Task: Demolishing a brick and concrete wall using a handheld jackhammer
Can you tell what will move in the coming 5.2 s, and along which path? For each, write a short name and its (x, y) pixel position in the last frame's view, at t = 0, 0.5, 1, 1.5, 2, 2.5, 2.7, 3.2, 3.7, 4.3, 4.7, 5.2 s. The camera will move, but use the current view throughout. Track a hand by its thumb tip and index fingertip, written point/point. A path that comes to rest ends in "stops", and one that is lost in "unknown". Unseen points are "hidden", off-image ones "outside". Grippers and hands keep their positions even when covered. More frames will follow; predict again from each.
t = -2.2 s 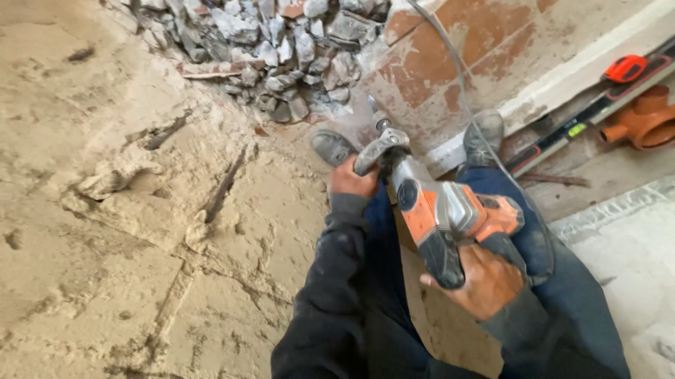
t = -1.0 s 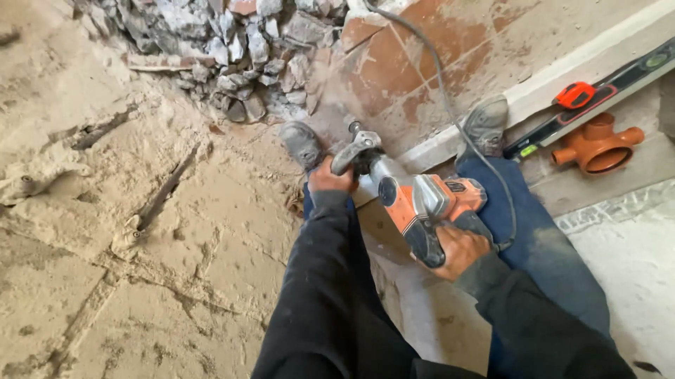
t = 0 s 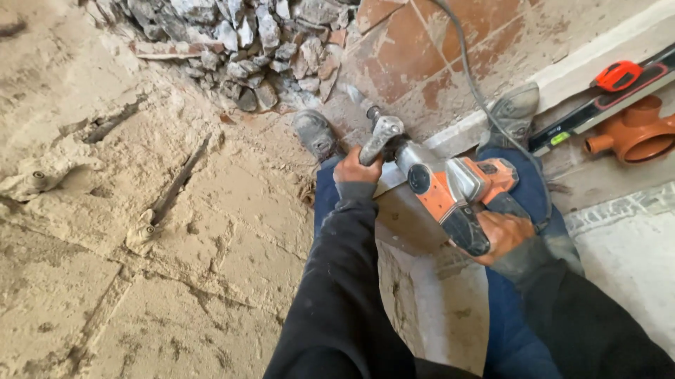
orange and grey jackhammer: (443, 183) (448, 173) (440, 169) (438, 161) (441, 160) (442, 158) (444, 157) (447, 157) (446, 157) (446, 158) (449, 155) (462, 143)
left hand: (378, 151)/(364, 159) (380, 143)/(366, 151) (368, 140)/(357, 147) (370, 136)/(356, 143) (372, 135)/(359, 140) (375, 135)/(360, 140) (376, 136)/(362, 140) (378, 133)/(365, 142) (377, 135)/(365, 142) (382, 136)/(368, 144) (381, 133)/(370, 141) (401, 133)/(385, 122)
right hand: (453, 250)/(473, 229) (465, 238)/(485, 216) (451, 234)/(472, 212) (454, 223)/(472, 199) (459, 221)/(475, 195) (466, 218)/(477, 190) (469, 213)/(485, 191) (474, 216)/(485, 190) (475, 214)/(484, 188) (476, 211)/(487, 187) (476, 198)/(493, 188) (505, 193)/(514, 170)

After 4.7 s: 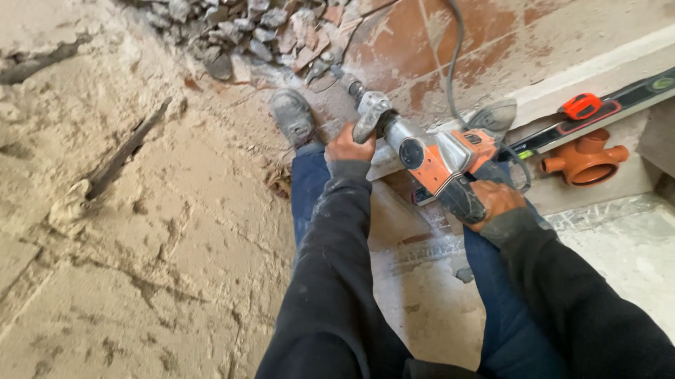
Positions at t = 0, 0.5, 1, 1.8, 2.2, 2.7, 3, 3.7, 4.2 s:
orange and grey jackhammer: (436, 159) (449, 149) (433, 160) (428, 159) (426, 158) (425, 160) (420, 157) (418, 165) (423, 162)
left hand: (372, 127)/(358, 134) (391, 129)/(375, 115) (375, 132)/(363, 120) (381, 122)/(361, 123) (382, 123)/(362, 122) (376, 127)/(360, 123) (369, 126)/(351, 122) (357, 129)/(343, 133) (373, 131)/(353, 134)
right hand: (455, 204)/(471, 196) (481, 202)/(492, 181) (454, 234)/(462, 204) (448, 213)/(459, 200) (448, 209)/(457, 195) (443, 214)/(451, 198) (441, 217)/(451, 195) (439, 226)/(446, 203) (447, 216)/(452, 195)

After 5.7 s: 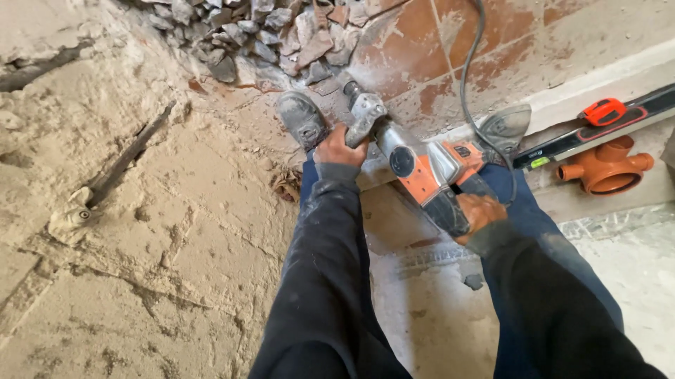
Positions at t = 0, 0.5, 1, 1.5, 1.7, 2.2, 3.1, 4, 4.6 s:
orange and grey jackhammer: (425, 167) (417, 169) (418, 167) (419, 166) (416, 164) (411, 167) (402, 164) (334, 251) (407, 201)
left hand: (368, 132)/(349, 133) (367, 136)/(344, 133) (366, 136)/(346, 136) (372, 135)/(350, 132) (365, 130)/(344, 134) (363, 138)/(341, 134) (356, 134)/(338, 124) (261, 192)/(251, 192) (344, 133)/(333, 127)
right hand: (458, 225)/(462, 201) (443, 236)/(446, 206) (444, 233)/(449, 205) (440, 228)/(445, 204) (441, 228)/(446, 203) (434, 231)/(439, 208) (426, 232)/(435, 216) (309, 359)/(348, 300) (372, 282)/(410, 273)

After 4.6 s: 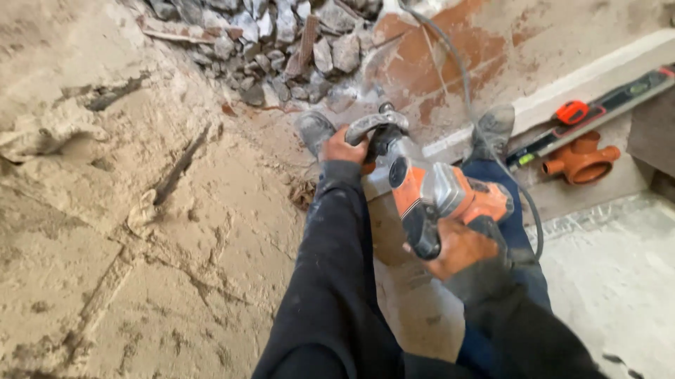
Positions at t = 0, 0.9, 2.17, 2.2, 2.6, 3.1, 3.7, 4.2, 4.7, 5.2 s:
orange and grey jackhammer: (427, 184) (433, 161) (441, 168) (442, 168) (452, 163) (457, 161) (460, 154) (453, 155) (443, 163) (445, 158)
left hand: (366, 138)/(357, 134) (364, 113)/(351, 109) (397, 127)/(379, 124) (397, 127)/(380, 124) (409, 122)/(390, 116) (417, 120)/(399, 104) (435, 92)/(432, 93) (430, 87)/(426, 83) (405, 120)/(394, 107) (416, 111)/(407, 98)
right hand: (408, 248)/(439, 237) (427, 222)/(450, 207) (453, 221)/(470, 217) (454, 220)/(471, 217) (464, 210)/(484, 212) (476, 211)/(489, 213) (482, 196)/(488, 191) (472, 196)/(480, 198) (452, 209)/(470, 211) (456, 198)/(475, 207)

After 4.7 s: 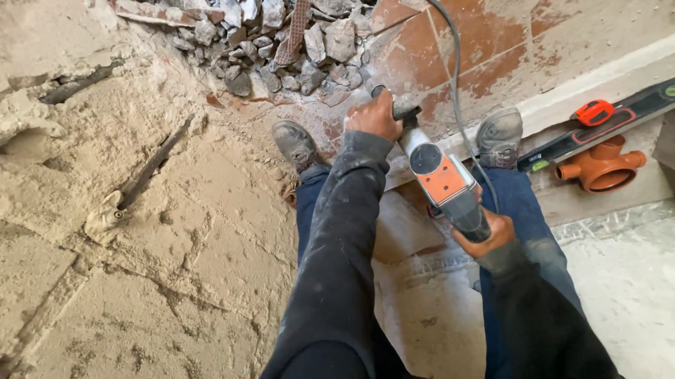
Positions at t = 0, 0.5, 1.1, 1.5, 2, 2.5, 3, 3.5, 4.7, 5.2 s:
orange and grey jackhammer: (439, 172) (442, 166) (441, 165) (443, 163) (447, 162) (447, 163) (443, 162) (446, 162) (436, 165) (424, 172)
left hand: (400, 121)/(387, 106) (413, 111)/(403, 96) (413, 105)/(405, 87) (411, 101)/(409, 79) (424, 87)/(430, 66) (433, 81)/(436, 73) (427, 81)/(428, 70) (435, 89)/(438, 81) (384, 124)/(372, 114) (365, 136)/(350, 134)
right hand: (445, 225)/(466, 229) (451, 212)/(472, 224) (460, 215)/(467, 214) (461, 213)/(470, 203) (468, 207)/(472, 215) (468, 204)/(469, 211) (464, 202)/(466, 215) (464, 197)/(468, 218) (462, 206)/(468, 212) (428, 240)/(439, 208)

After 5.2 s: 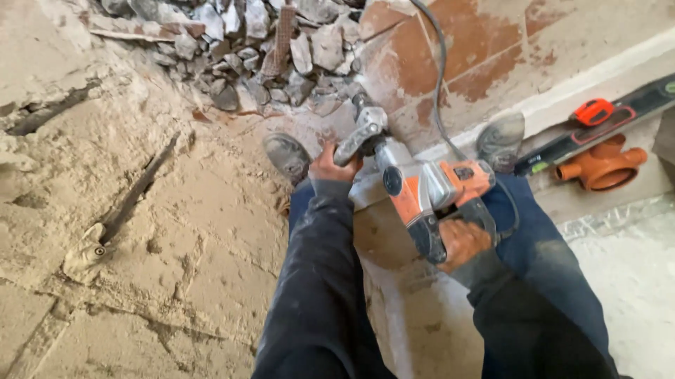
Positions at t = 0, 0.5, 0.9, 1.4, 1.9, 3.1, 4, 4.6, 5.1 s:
orange and grey jackhammer: (420, 184) (399, 169) (337, 198) (399, 194) (423, 162) (373, 161) (377, 181) (359, 123) (344, 165)
left hand: (356, 149)/(341, 149) (341, 118)/(325, 108) (258, 148)/(251, 147) (340, 148)/(329, 146) (383, 113)/(371, 99) (321, 111)/(307, 107) (334, 125)/(325, 108) (316, 75)/(303, 56) (271, 126)/(254, 117)
right hand: (430, 256)/(438, 219) (398, 236)/(422, 213) (318, 306)/(323, 260) (401, 248)/(416, 247) (434, 209)/(452, 209) (365, 205)/(394, 198) (354, 254)/(382, 234) (348, 180)/(377, 162) (352, 230)/(372, 224)

